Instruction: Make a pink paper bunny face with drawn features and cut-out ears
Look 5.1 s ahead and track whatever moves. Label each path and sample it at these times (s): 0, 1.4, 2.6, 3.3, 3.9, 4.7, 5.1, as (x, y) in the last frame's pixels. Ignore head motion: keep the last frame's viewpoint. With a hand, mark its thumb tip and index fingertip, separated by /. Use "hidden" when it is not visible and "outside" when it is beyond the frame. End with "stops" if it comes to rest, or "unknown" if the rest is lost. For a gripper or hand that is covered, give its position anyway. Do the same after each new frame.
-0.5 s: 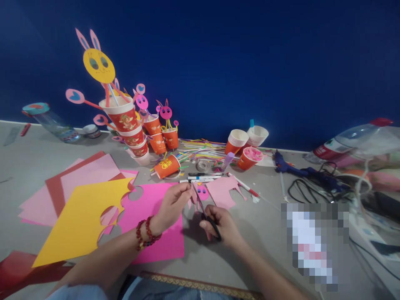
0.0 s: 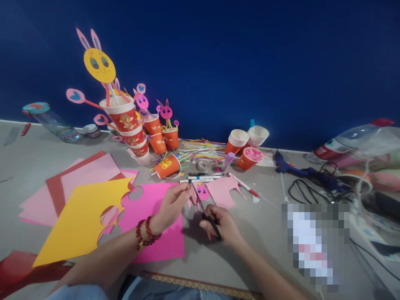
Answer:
black-handled scissors: (206, 214) (221, 208) (209, 216) (208, 215) (218, 209) (223, 206) (219, 208)
small light pink paper piece: (193, 196) (201, 206) (196, 198) (196, 199) (201, 206) stops
left hand: (192, 191)/(194, 203) (200, 197)/(199, 210) (197, 196)/(192, 200) (196, 196)/(192, 200) (204, 195)/(201, 201) (204, 197)/(201, 205) (203, 210)/(200, 216)
right hand: (197, 224)/(212, 223) (206, 215)/(211, 208) (205, 223)/(212, 223) (203, 224)/(213, 224) (203, 217)/(209, 208) (208, 211)/(214, 205) (203, 214)/(213, 208)

